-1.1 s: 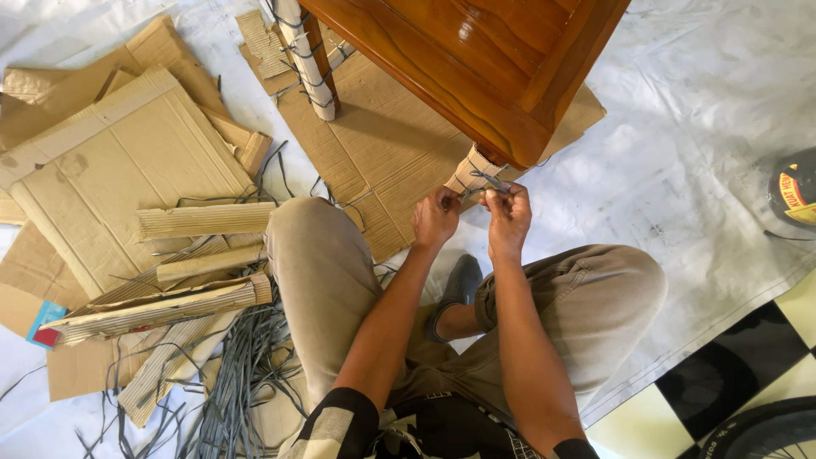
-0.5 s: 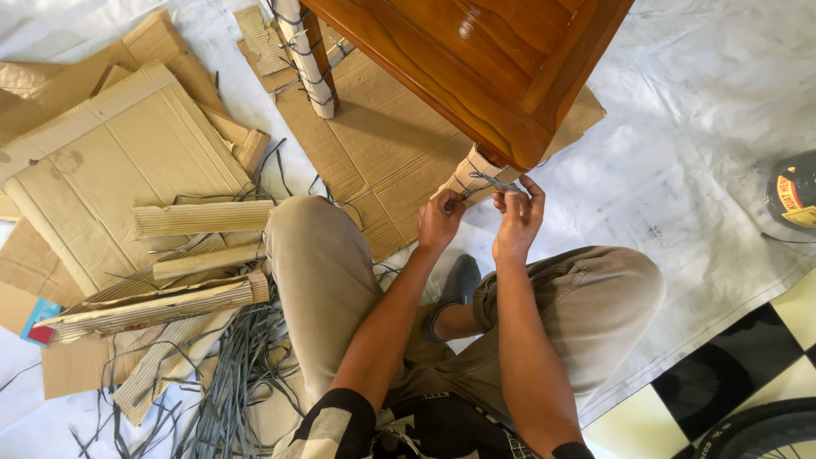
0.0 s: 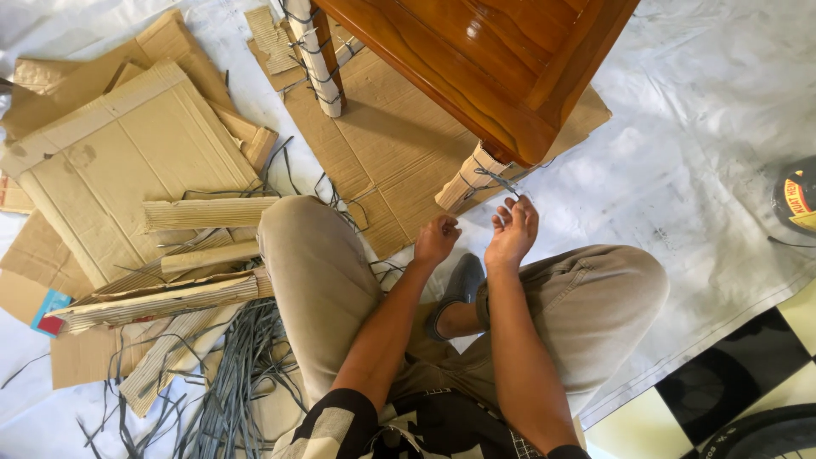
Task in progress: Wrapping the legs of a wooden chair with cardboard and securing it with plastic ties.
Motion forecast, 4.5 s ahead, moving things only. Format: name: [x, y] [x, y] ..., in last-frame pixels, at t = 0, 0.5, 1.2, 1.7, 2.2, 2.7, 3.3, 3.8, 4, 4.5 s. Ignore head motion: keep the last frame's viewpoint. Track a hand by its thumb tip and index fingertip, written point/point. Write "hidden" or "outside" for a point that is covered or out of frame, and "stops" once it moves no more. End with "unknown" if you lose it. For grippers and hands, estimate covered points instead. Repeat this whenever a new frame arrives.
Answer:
dark gray plastic tie: hidden hidden [356, 233] [401, 237] [431, 243] [498, 237] [455, 196] [460, 193] [456, 201] [455, 210]
left hand: [454, 232]/[456, 226] [413, 246]/[410, 239] [369, 249]/[359, 242] [396, 235]/[388, 223] [433, 259]/[430, 249] [446, 202]/[448, 189] [449, 176]/[456, 166] [444, 188]/[444, 186] [445, 197]/[445, 197] [458, 207]/[454, 208]
right hand: [520, 203]/[524, 196] [441, 234]/[442, 231] [403, 256]/[404, 254] [410, 231]/[410, 233] [435, 224]/[438, 229] [521, 198]/[519, 199] [485, 183]/[483, 184] [485, 195]/[481, 196] [473, 204]/[471, 204] [461, 217]/[457, 216]

